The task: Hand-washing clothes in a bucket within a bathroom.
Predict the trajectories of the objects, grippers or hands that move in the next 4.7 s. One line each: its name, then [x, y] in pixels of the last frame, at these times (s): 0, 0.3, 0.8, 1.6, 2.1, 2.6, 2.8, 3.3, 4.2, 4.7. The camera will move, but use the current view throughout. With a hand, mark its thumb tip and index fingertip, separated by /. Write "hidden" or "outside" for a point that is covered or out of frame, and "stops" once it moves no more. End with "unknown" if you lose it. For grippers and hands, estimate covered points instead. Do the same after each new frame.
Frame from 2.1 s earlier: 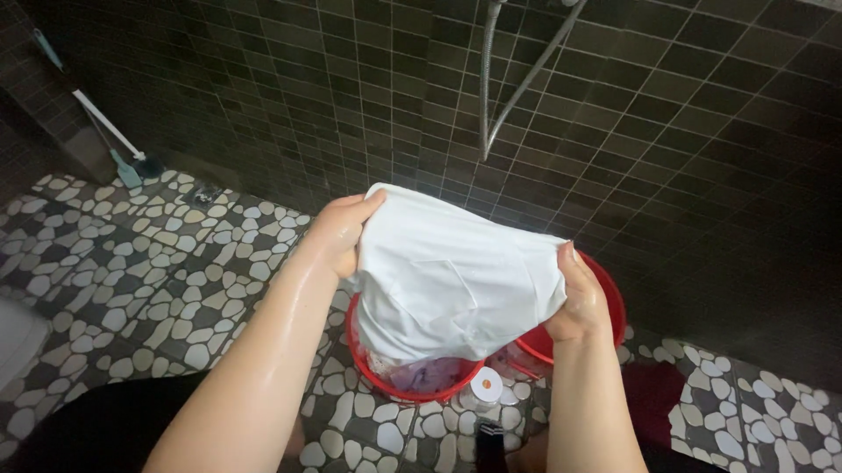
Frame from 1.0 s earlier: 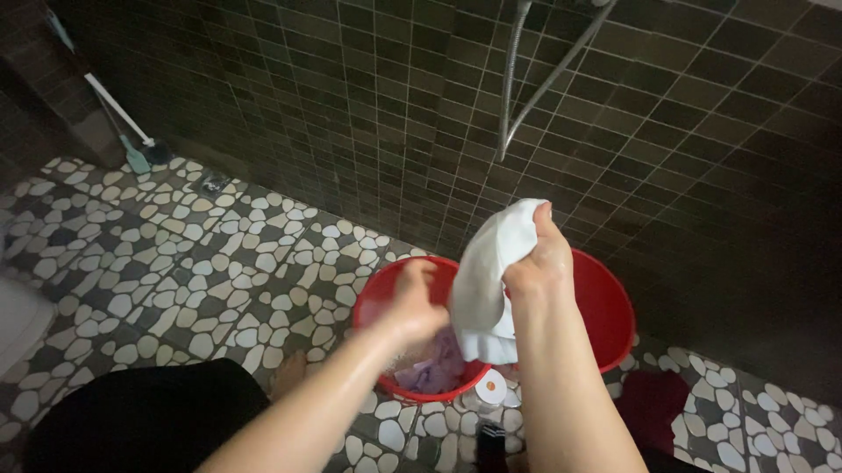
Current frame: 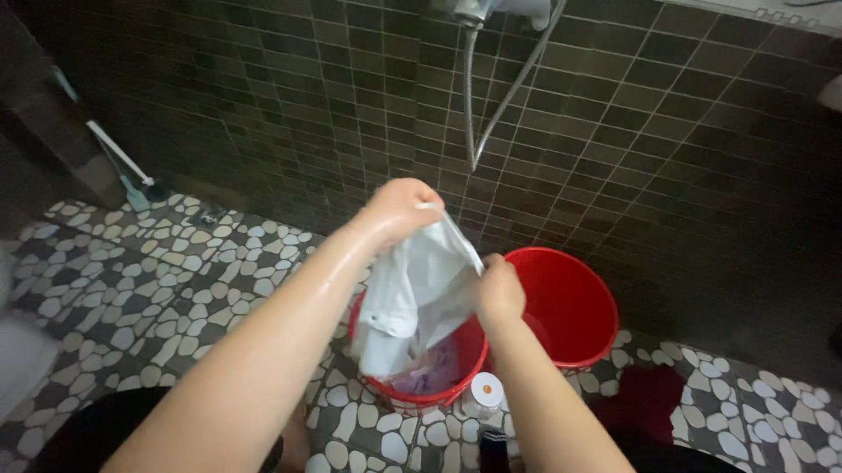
plain white garment: [414, 292] [436, 274] [431, 259] [436, 279] [410, 306] [433, 278] [430, 286] [444, 272] [417, 289] [425, 277]
left hand: [437, 212]/[439, 215] [369, 226]/[382, 224] [359, 207]/[368, 209] [376, 206]/[371, 210] [427, 201]/[424, 215] [404, 199]/[394, 215] [411, 228]/[405, 229] [460, 303]/[460, 245] [381, 225]/[404, 223] [402, 228]/[427, 237]
right hand: [478, 272]/[485, 265] [528, 259]/[532, 248] [536, 229]/[517, 224] [519, 239]/[505, 251] [415, 275]/[434, 254] [483, 241]/[473, 245] [491, 237]/[476, 242] [465, 206]/[452, 211] [471, 287]/[449, 285] [468, 296]/[434, 286]

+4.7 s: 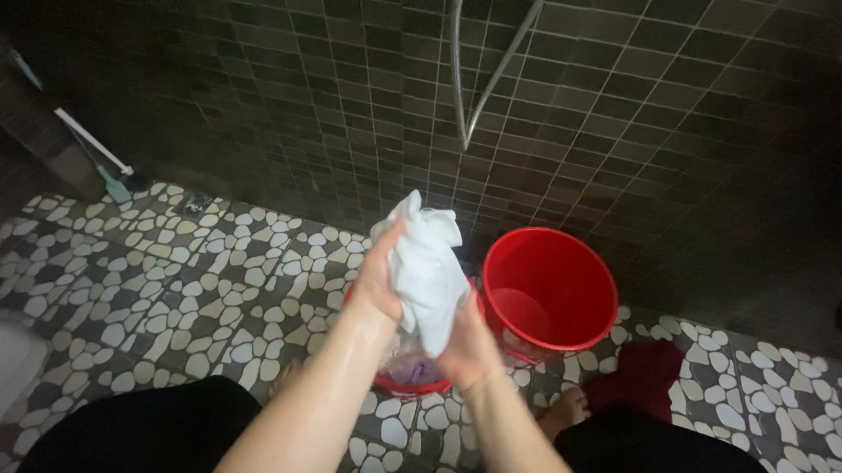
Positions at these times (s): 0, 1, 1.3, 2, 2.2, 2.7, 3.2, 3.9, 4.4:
plain white garment: [425, 269] [414, 294] [425, 295] [419, 295] [432, 292] [419, 297] [427, 315] [405, 308] [422, 309]
left hand: [399, 220]/[426, 228] [415, 270]/[432, 271] [437, 285]/[446, 284] [406, 270]/[434, 283] [402, 277]/[434, 275] [421, 269]/[433, 270] [430, 283]/[432, 279] [413, 295]/[425, 290] [406, 292]/[420, 295]
right hand: [469, 288]/[434, 278] [417, 289]/[425, 275] [447, 295]/[445, 294] [415, 270]/[422, 259] [374, 322]/[374, 290] [412, 303]/[416, 296] [461, 260]/[437, 256] [398, 313]/[403, 306] [446, 293]/[456, 294]

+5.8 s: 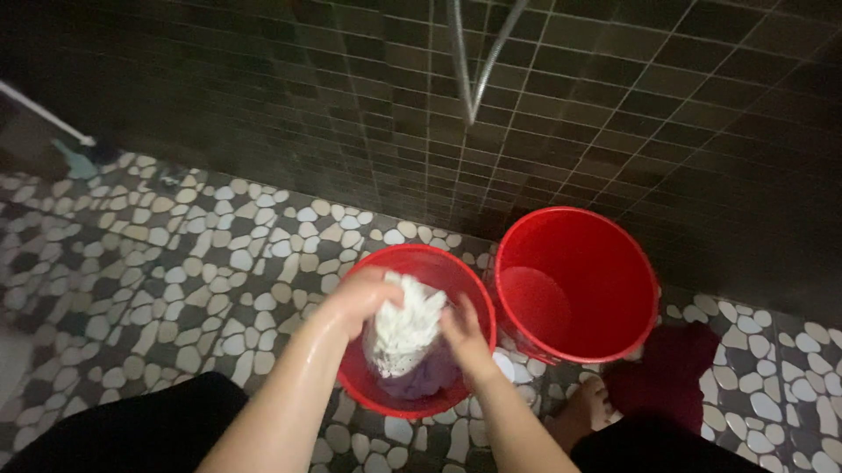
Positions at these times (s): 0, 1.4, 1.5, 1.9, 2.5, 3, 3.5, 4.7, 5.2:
cream polka-dot camisole: [404, 323] [381, 306] [389, 302] [387, 290] [424, 293] [402, 296] [418, 289] [446, 359] [416, 322]
left hand: [400, 303]/[410, 296] [386, 273]/[414, 281] [395, 276]/[420, 284] [405, 273]/[426, 280] [404, 264]/[418, 271] [375, 255]/[397, 241] [325, 247]/[332, 232] [461, 282]/[445, 260] [425, 235]/[429, 221]
right hand: [445, 314]/[441, 300] [337, 356]/[357, 331] [349, 343]/[366, 329] [375, 307]/[387, 301] [463, 270]/[460, 264] [420, 298]/[429, 267] [522, 238]/[516, 255] [448, 247]/[448, 243] [449, 288]/[475, 246]

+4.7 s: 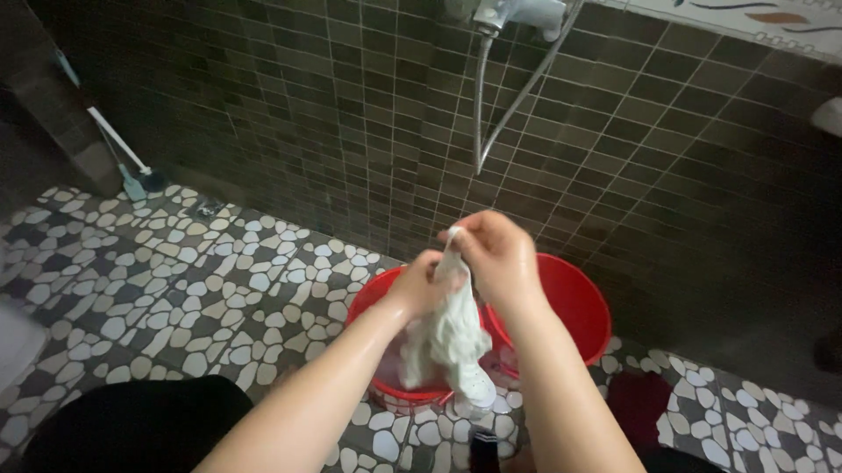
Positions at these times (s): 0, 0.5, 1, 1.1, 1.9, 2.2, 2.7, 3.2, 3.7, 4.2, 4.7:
cream polka-dot camisole: [447, 328] [423, 308] [422, 303] [418, 301] [453, 282] [421, 292] [397, 268] [412, 283] [432, 282] [430, 292] [434, 310]
left hand: [461, 278]/[448, 265] [436, 239]/[440, 231] [404, 250]/[408, 230] [377, 250]/[385, 240] [371, 230]/[384, 220] [432, 229]/[436, 229] [422, 214]/[437, 205] [324, 223]/[333, 214] [351, 235]/[330, 235] [402, 188]/[413, 174] [431, 299]/[431, 233]
right hand: [459, 231]/[458, 230] [451, 283]/[472, 254] [506, 263]/[507, 254] [514, 258]/[515, 250] [587, 269]/[578, 266] [454, 271]/[484, 239] [424, 272]/[434, 260] [520, 255]/[516, 246] [580, 202]/[577, 204] [512, 224]/[503, 206] [455, 220]/[450, 229]

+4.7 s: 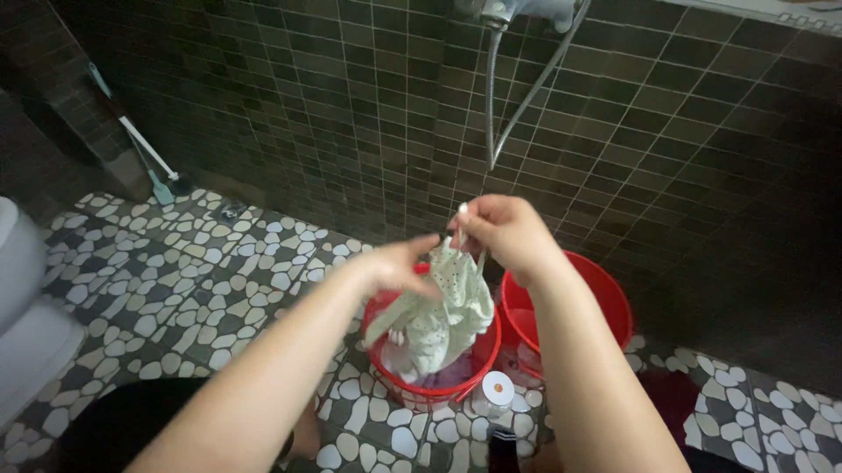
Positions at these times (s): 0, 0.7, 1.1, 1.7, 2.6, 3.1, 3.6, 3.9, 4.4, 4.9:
cream polka-dot camisole: [443, 309] [439, 322] [434, 309] [430, 294] [395, 264] [448, 273] [476, 293] [485, 295] [476, 288] [430, 300]
left hand: [441, 298]/[440, 233] [440, 267]/[457, 273] [431, 259]/[448, 260] [425, 218]/[448, 227] [375, 189]/[403, 201] [370, 195]/[395, 204] [447, 269]/[415, 247] [440, 292]/[444, 280] [396, 236]/[409, 237] [409, 200]/[420, 198]
right hand: [461, 219]/[457, 228] [562, 202]/[554, 205] [550, 210]/[543, 217] [504, 247]/[513, 249] [442, 289]/[448, 280] [543, 217]/[528, 219] [515, 209]/[499, 207] [559, 219]/[536, 212] [562, 230]/[557, 241] [469, 272]/[472, 264]

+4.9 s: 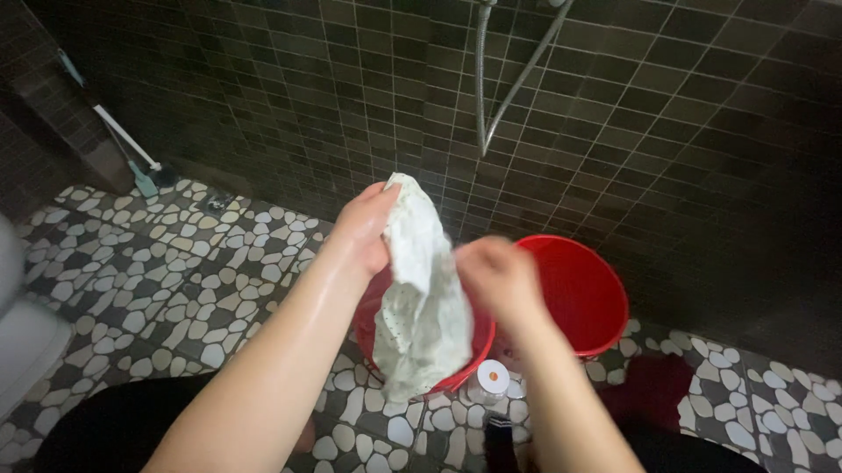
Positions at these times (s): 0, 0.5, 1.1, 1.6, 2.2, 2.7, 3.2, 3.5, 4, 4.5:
cream polka-dot camisole: [421, 289] [418, 277] [416, 259] [436, 253] [432, 249] [428, 271] [455, 284] [431, 277] [419, 288] [410, 342]
left hand: [398, 186]/[409, 184] [428, 239]/[419, 223] [349, 181]/[364, 189] [330, 180]/[349, 184] [326, 180]/[356, 187] [365, 180]/[398, 194] [402, 235]/[423, 250] [394, 268]/[435, 255] [423, 293]/[435, 295] [409, 319]/[394, 322]
right hand: [461, 260]/[463, 251] [451, 229]/[435, 241] [512, 273]/[521, 273] [576, 200]/[553, 201] [582, 209]/[566, 209] [534, 212]/[514, 197] [453, 246]/[466, 231] [390, 302]/[398, 287] [415, 299]/[422, 291] [446, 338]/[452, 336]

